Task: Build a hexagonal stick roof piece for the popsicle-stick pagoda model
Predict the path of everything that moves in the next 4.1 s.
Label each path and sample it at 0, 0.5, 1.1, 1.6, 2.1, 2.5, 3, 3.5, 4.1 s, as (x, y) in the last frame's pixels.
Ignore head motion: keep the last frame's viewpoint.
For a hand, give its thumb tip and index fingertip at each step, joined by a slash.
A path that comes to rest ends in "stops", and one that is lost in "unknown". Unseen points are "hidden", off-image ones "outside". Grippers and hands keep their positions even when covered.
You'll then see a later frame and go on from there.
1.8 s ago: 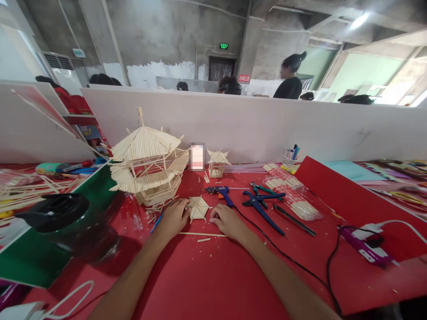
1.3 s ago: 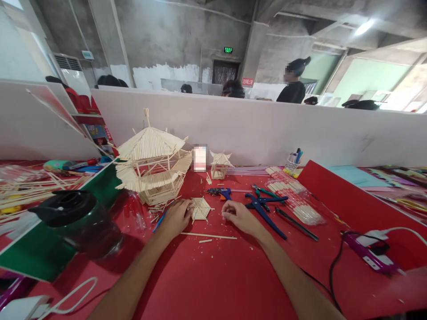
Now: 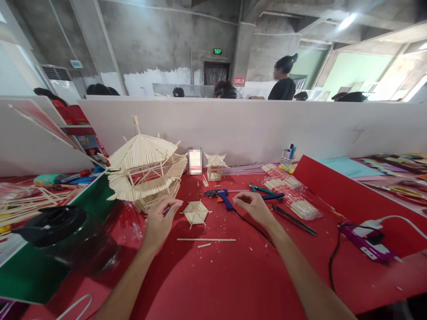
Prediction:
long wooden stick: (206, 240) (206, 240) (206, 240) (206, 240) (206, 240) (200, 239) (203, 210) (205, 210) (188, 249)
left hand: (180, 203)/(181, 206) (214, 227)/(217, 226) (204, 221)/(204, 227) (200, 222)/(206, 222) (179, 213)/(174, 220) (178, 237)/(180, 238) (175, 215)/(174, 221) (179, 221)/(180, 225) (208, 226)/(209, 225)
right hand: (233, 201)/(233, 204) (207, 225)/(205, 226) (202, 225)/(205, 222) (208, 220)/(204, 212) (208, 224)/(207, 222) (207, 240)/(207, 240) (224, 207)/(222, 204) (226, 201)/(226, 202) (208, 212)/(205, 210)

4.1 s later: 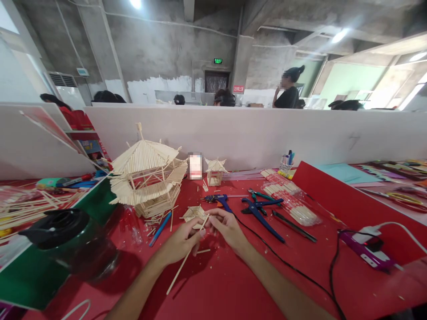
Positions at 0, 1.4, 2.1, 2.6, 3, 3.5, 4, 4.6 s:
long wooden stick: (188, 253) (184, 240) (187, 240) (183, 237) (185, 239) (174, 237) (167, 235) (166, 234)
large blue-handled cutters: (258, 212) (225, 215) (218, 214) (213, 217) (209, 225) (209, 233) (210, 236) (212, 237)
left hand: (208, 231)/(209, 230) (190, 211)/(189, 197) (193, 213)/(191, 198) (191, 211)/(190, 196) (193, 212)/(193, 198) (193, 212)/(192, 216) (183, 213)/(179, 221) (190, 223)/(188, 231)
right hand: (208, 217)/(205, 214) (228, 201)/(219, 210) (218, 206)/(213, 214) (213, 212)/(208, 221) (209, 218)/(205, 228) (213, 221)/(198, 236) (214, 222)/(199, 246) (216, 222)/(200, 249)

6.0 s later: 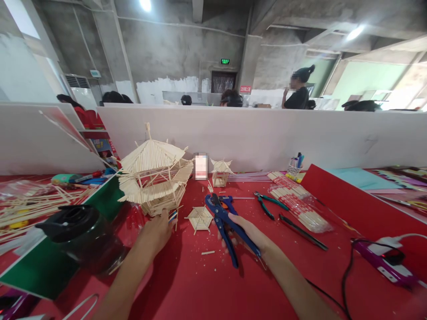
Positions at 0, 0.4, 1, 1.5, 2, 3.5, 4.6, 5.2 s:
long wooden stick: hidden (176, 216) (184, 247) (187, 246) (189, 245) (188, 245) (189, 252) (222, 247)
large blue-handled cutters: (223, 222) (222, 223) (213, 226) (212, 226) (211, 226) (209, 223) (253, 203) (259, 219)
right hand: (227, 213)/(216, 226) (223, 216)/(221, 229) (213, 226)/(209, 230) (213, 226)/(209, 231) (212, 226)/(206, 229) (212, 227)/(206, 223) (248, 205)/(254, 203) (254, 219)/(255, 210)

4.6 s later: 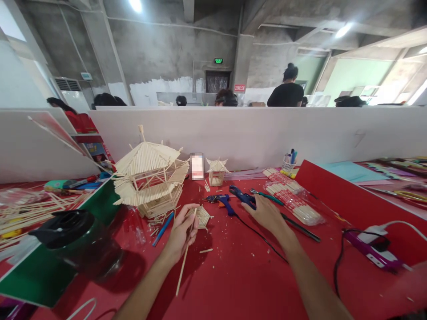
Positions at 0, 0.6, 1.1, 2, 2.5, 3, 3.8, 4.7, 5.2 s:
long wooden stick: (186, 252) (219, 245) (211, 233) (214, 225) (226, 223) (225, 229) (220, 230) stops
large blue-handled cutters: (248, 201) (255, 216) stops
left hand: (198, 213)/(198, 207) (198, 214)/(194, 218) (203, 219)/(201, 221) (199, 220)/(203, 216) (194, 227)/(199, 212) (177, 232)/(200, 216) (179, 232)/(201, 222) (192, 229)/(201, 224) (193, 230)/(200, 225)
right hand: (244, 203)/(250, 200) (250, 216)/(252, 207) (209, 230)/(206, 233) (215, 224)/(212, 227) (218, 223)/(215, 226) (210, 231)/(208, 234) (209, 233)/(204, 235) (209, 232)/(205, 235) (212, 231)/(207, 232)

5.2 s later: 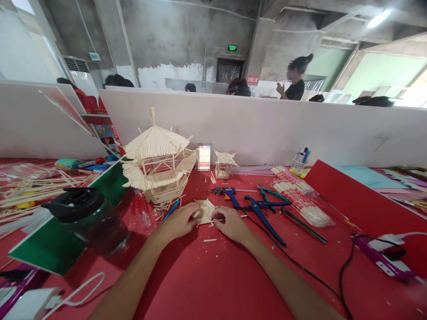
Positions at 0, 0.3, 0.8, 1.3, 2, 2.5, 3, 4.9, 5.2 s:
light blue pen: (171, 210) (171, 210) (171, 210) (171, 210) (171, 210) (171, 210) (171, 210) (157, 205) (204, 179)
left hand: (197, 218)/(204, 214) (195, 217)/(205, 212) (200, 219)/(204, 214) (204, 219)/(207, 212) (206, 220)/(209, 223) stops
right hand: (215, 220)/(211, 221) (214, 221)/(212, 222) (215, 221)/(212, 222) (214, 221)/(211, 222) (215, 221)/(211, 222) (215, 220)/(213, 220) (232, 201)/(230, 199) (166, 208)/(158, 210) (201, 187)/(197, 184)

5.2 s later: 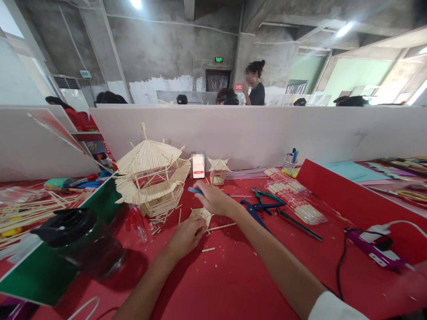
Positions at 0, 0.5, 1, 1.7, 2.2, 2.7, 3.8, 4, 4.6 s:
light blue pen: (195, 190) (211, 202) (223, 211) (227, 208) (220, 220) (220, 220) (222, 218) (225, 215) (227, 224)
left hand: (206, 229)/(208, 233) (205, 227)/(207, 233) (205, 229)/(207, 234) (204, 229)/(207, 230) (203, 230)/(204, 232) (203, 230)/(204, 233) (203, 230)/(205, 233) (204, 228)/(206, 231) (181, 217)/(188, 220)
right hand: (196, 196)/(192, 194) (216, 209)/(219, 207) (229, 219)/(222, 206) (219, 213)/(213, 213) (213, 225)/(210, 226) (213, 225)/(210, 227) (214, 222)/(211, 224) (217, 218)/(212, 218) (218, 222)/(212, 219)

